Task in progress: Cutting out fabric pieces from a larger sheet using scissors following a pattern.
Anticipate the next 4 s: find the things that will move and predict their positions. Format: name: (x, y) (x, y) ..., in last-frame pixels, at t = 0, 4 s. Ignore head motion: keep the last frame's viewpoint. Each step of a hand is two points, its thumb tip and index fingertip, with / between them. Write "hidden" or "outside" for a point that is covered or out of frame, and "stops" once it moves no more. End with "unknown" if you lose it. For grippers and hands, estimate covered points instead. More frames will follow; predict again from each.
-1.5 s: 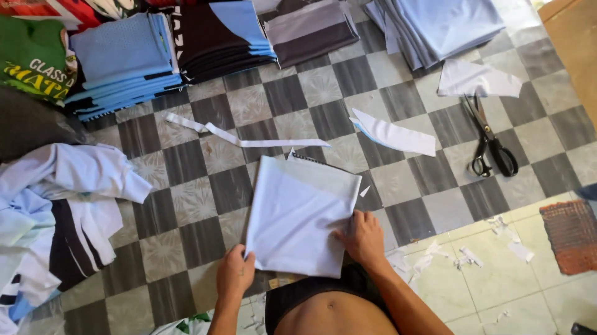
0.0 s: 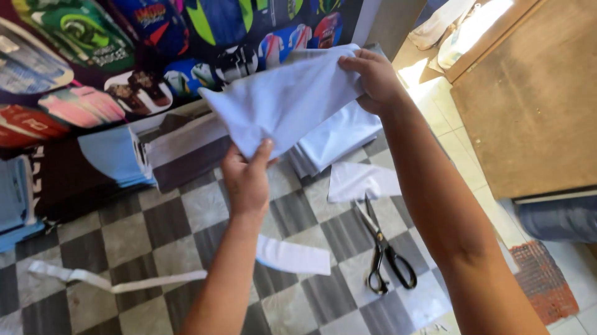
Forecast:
right hand: (334, 58)/(342, 62) outside

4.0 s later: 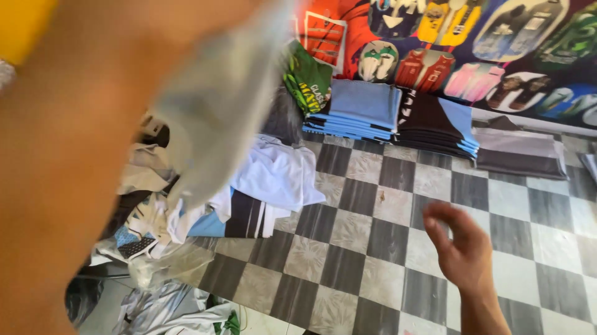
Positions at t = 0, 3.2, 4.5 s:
blue and white printed jersey panel: (215, 102) (531, 334) (459, 280)
left hand: (240, 37)/(231, 40) (291, 234)/(277, 221) (266, 288)/(265, 281)
right hand: (429, 221)/(429, 211) outside outside

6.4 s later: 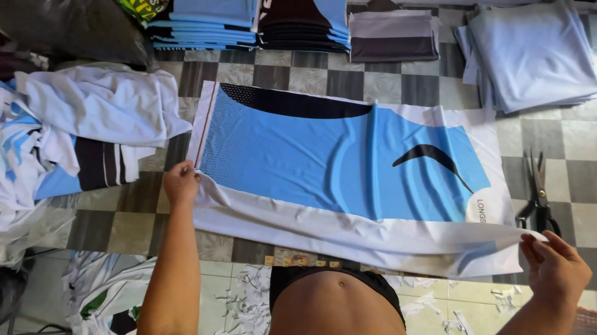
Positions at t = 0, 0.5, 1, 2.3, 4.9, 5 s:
blue and white printed jersey panel: (347, 179) (344, 181) (349, 179) (329, 189) (315, 165) (322, 168)
left hand: (190, 168)/(193, 160) (184, 161)/(186, 156) (201, 167)/(200, 162) (152, 162)/(150, 156) (179, 194)/(173, 184) (168, 199)/(162, 190)
right hand: (535, 239)/(543, 234) (558, 256)/(557, 250) (559, 258)/(557, 254) (547, 196)/(549, 194) (468, 230)/(479, 225) (478, 234)/(484, 231)

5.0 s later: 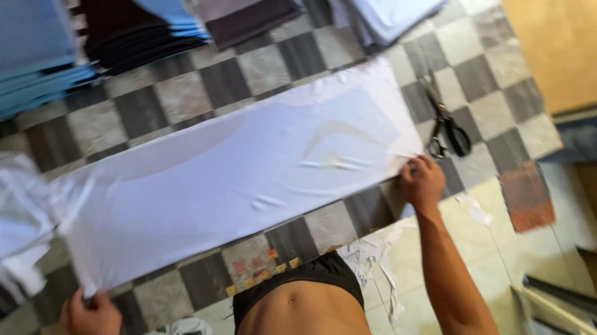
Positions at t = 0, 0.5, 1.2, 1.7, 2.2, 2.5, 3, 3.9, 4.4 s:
blue and white printed jersey panel: (241, 175) (286, 173) (248, 192) (205, 195) (203, 196) (202, 195) (194, 196) (277, 178) (266, 180)
left hand: (94, 288)/(81, 283) (110, 298)/(97, 294) (115, 273)/(104, 255) (114, 291)/(110, 287) (111, 293)/(107, 293) (107, 292)/(104, 295) (105, 294)/(102, 294) (115, 205)/(92, 188) (116, 207)/(93, 190)
right hand: (406, 165)/(410, 159) (427, 183)/(431, 179) (225, 198)/(226, 187) (111, 176)/(109, 169) (116, 174)/(116, 170) (119, 173)/(121, 170) (107, 168)/(106, 158) (310, 171)/(320, 161) (342, 151)/(355, 134)

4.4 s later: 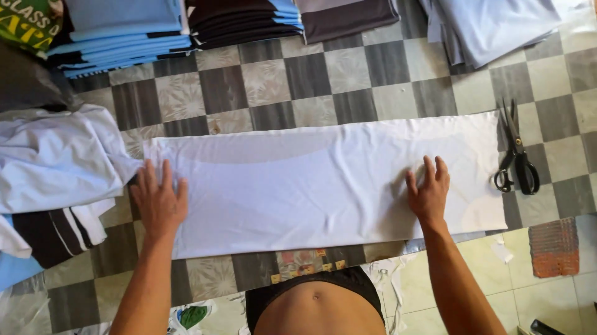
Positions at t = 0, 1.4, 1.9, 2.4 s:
blue and white printed jersey panel: (331, 184) (317, 186) (320, 185) (322, 181)
left hand: (183, 181)/(167, 161) (159, 151)/(153, 142) (157, 148)/(157, 144) (152, 149)/(152, 144)
right hand: (409, 171)/(426, 156) (489, 126)/(494, 120) (494, 124)/(498, 121) (497, 120)/(498, 117)

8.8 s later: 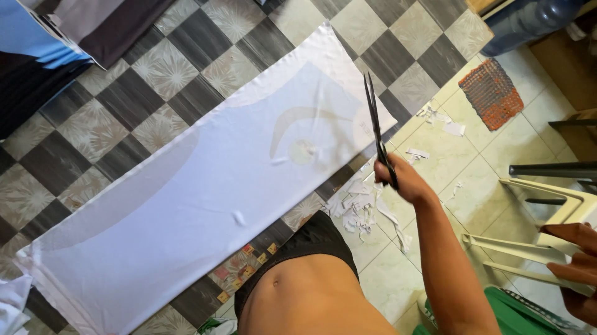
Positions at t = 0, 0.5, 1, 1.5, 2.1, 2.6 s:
black tailor scissors: (380, 144) (388, 213) (391, 191) (336, 155) (166, 330) outside
right hand: (372, 166)/(374, 168) (386, 232)/(391, 237) (395, 215)/(400, 215) (372, 207)/(357, 183) (384, 130)/(386, 138) (388, 133)/(391, 140)

